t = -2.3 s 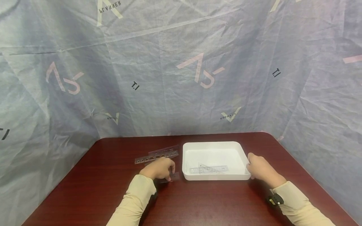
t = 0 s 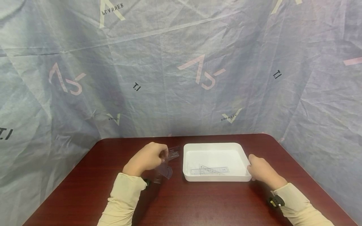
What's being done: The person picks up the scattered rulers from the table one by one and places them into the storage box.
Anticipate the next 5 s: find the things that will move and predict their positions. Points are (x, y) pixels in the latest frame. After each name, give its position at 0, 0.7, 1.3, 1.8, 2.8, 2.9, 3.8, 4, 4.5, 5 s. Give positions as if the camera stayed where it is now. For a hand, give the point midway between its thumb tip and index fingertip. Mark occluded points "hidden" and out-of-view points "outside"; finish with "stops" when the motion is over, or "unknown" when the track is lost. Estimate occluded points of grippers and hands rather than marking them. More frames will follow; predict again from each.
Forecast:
pink-tinted transparent ruler: (169, 161) (169, 154) (173, 151) (186, 153) (200, 163) stops
left hand: (164, 159) (167, 149) (172, 146) (178, 152) (190, 165) (190, 167) (188, 170) (187, 168) (181, 160) (170, 153)

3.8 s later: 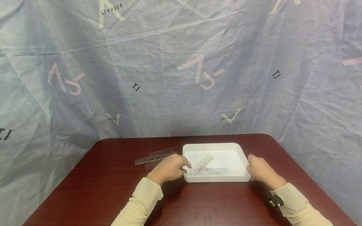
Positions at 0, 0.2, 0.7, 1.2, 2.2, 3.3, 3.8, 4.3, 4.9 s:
left hand: (188, 170) (187, 168) (181, 160) (169, 154) (160, 154) (169, 170) (168, 174) stops

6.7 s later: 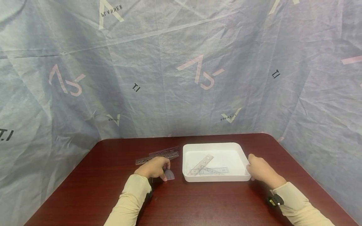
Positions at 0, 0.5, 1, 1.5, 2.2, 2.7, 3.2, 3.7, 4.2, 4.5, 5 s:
clear plastic protractor: (167, 175) (166, 176) (163, 177) (162, 176) (164, 169) (166, 163) (167, 156) (169, 152) (176, 154) (181, 159) (187, 165)
left hand: (168, 176) (167, 174) (165, 172) (165, 170) (165, 164) (163, 159) (163, 155) (167, 153) (174, 155) (180, 159) (183, 163)

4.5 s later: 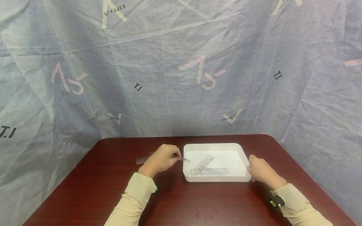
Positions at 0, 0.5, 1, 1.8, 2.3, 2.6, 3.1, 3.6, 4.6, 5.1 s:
clear plastic protractor: (182, 159) (188, 165) (191, 169) stops
left hand: (181, 159) (184, 163) (185, 167) (186, 167) (185, 168) (185, 168) (180, 160) (171, 155) (164, 158) (161, 162)

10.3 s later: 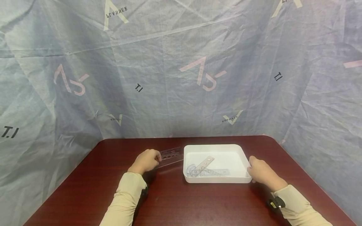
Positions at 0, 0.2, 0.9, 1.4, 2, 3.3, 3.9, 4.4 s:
clear straight ruler: (168, 163) (168, 161) (168, 153) (172, 152) (181, 154) (197, 167) (199, 171) (200, 173)
left hand: (159, 163) (157, 161) (156, 155) (160, 152) (169, 152) (185, 164) (186, 167) (183, 167)

